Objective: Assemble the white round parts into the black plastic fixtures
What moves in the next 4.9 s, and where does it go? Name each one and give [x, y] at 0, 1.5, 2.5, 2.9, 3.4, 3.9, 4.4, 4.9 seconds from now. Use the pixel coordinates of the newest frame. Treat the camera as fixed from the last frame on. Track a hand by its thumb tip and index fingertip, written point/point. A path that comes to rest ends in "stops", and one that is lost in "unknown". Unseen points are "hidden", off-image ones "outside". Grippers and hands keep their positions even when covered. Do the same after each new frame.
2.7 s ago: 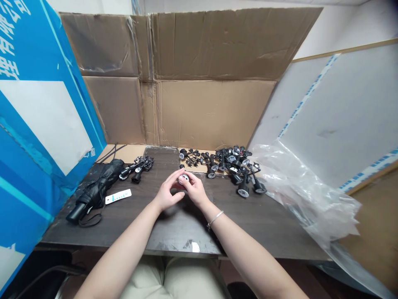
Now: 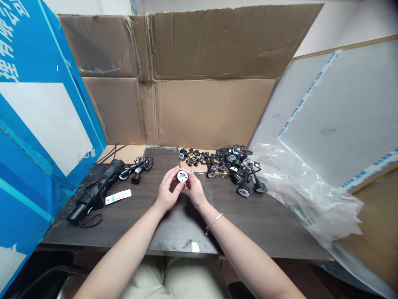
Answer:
black plastic fixture with white round insert: [182, 177] [177, 172] [253, 159] [253, 157] hidden hidden hidden hidden
black plastic fixture with white round insert: [185, 155] [185, 155] [185, 155] [185, 155] [181, 153] [186, 154] [186, 163] [175, 177]
left hand: [181, 183]/[180, 170] [178, 182]/[178, 172] [183, 189]/[184, 181] [184, 191]/[186, 186] [182, 192]/[185, 192] [182, 193]/[185, 194] [178, 185]/[175, 171] [175, 186]/[176, 172]
right hand: [188, 173]/[178, 172] [178, 185]/[178, 170] [245, 163]/[253, 163] [220, 157]/[221, 156] [182, 162]/[178, 153] [186, 158]/[184, 155] [185, 167]/[190, 155] [175, 183]/[175, 173]

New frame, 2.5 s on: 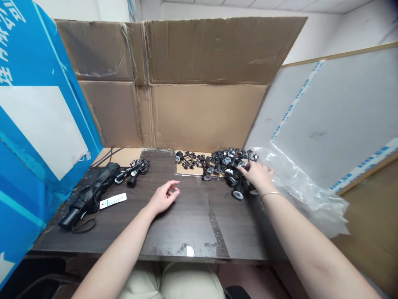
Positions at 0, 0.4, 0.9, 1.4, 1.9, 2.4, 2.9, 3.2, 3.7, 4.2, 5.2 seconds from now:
black plastic fixture with white round insert: [182, 159] [182, 159] [177, 156] [182, 157] [181, 166] [170, 181] stops
left hand: [178, 193]/[179, 184] [179, 194]/[182, 189] [177, 195]/[180, 195] [177, 196]/[181, 197] [173, 188]/[171, 174] [171, 189]/[171, 175] [168, 189]/[170, 175] [170, 188]/[169, 175] [164, 181]/[169, 177] stops
right hand: [239, 166]/[247, 166] [215, 160]/[216, 159] [179, 165]/[174, 156] [183, 161]/[181, 158] [180, 170]/[185, 158] [170, 187]/[170, 176] [170, 187]/[170, 176] [169, 188]/[170, 175] [169, 187]/[168, 177] [172, 181]/[167, 179] [173, 180]/[167, 178]

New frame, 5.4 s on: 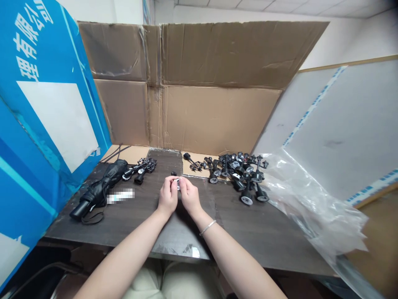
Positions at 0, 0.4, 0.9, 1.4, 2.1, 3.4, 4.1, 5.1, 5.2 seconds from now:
left hand: [174, 182]/[177, 179] [175, 182]/[179, 177] [175, 181]/[178, 176] [170, 180]/[181, 178] [186, 199]/[184, 175] [181, 196]/[184, 177] [178, 184]/[181, 175] [175, 182]/[180, 176] [175, 182]/[180, 176]
right hand: [180, 180]/[175, 179] [181, 180]/[175, 179] [179, 181]/[177, 178] [173, 190]/[172, 181] [178, 181]/[177, 182] stops

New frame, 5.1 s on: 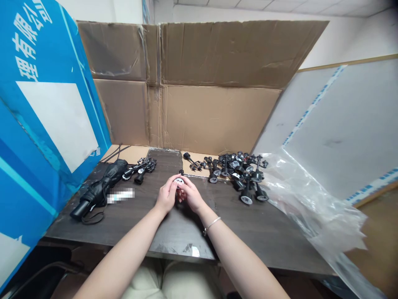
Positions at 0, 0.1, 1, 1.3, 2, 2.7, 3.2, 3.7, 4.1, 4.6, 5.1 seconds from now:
right hand: [177, 183]/[175, 178] [177, 183]/[175, 178] [177, 183]/[175, 178] [177, 185]/[175, 179] [177, 184]/[175, 179] [175, 188]/[176, 179] [174, 190]/[174, 181] [176, 192]/[175, 181] [176, 192]/[175, 181] [177, 183]/[175, 177] [185, 177]/[179, 179]

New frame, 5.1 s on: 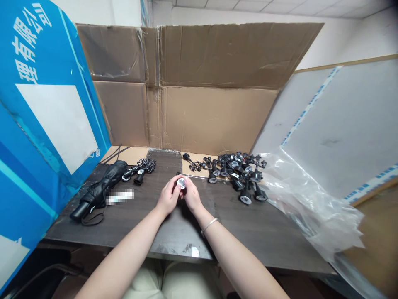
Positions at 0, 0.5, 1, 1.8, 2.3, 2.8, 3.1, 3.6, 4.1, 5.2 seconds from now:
black plastic fixture with white round insert: [182, 183] [179, 181] [178, 182] [180, 181] [185, 176] [213, 166] [215, 164] [217, 158] hidden hidden
black plastic fixture with white round insert: [192, 162] [192, 162] [192, 162] [192, 162] [192, 162] [192, 162] [192, 162] [192, 162] [190, 163] [181, 162]
left hand: [179, 185]/[182, 177] [178, 185]/[180, 177] [172, 182]/[179, 176] [174, 184]/[181, 178] [169, 180]/[173, 172] [172, 180]/[177, 179] [172, 180]/[177, 179] [174, 181]/[179, 181] [175, 181]/[179, 181] [175, 181]/[176, 178]
right hand: [184, 177]/[178, 180] [183, 178]/[178, 177] [175, 188]/[174, 178] [176, 189]/[177, 179] [182, 184]/[182, 171] [209, 173]/[212, 163] [211, 168]/[213, 161] [211, 162]/[215, 157] [194, 166]/[195, 160] [182, 165]/[183, 160]

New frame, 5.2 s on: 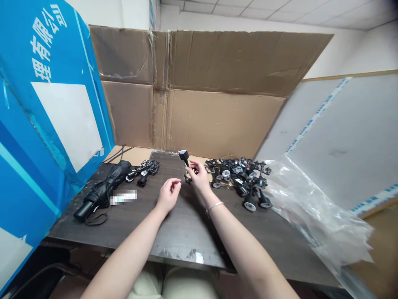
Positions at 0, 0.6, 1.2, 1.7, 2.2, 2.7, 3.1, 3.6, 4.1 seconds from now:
black plastic fixture with white round insert: [188, 165] [174, 179] [183, 183] [183, 182] [182, 183] [183, 181] [182, 182] [182, 183] [182, 187]
left hand: [180, 184]/[180, 181] [180, 184]/[174, 173] [180, 188]/[182, 177] [178, 189]/[180, 178] [176, 189]/[180, 178] [177, 189]/[180, 176] [175, 181]/[177, 177] stops
right hand: [187, 168]/[188, 163] [181, 184]/[179, 180] [179, 191]/[181, 177] [180, 190]/[180, 181] [179, 190]/[180, 181] [180, 188]/[179, 178] [178, 188]/[177, 178] [181, 184]/[179, 178] [179, 187]/[173, 181]

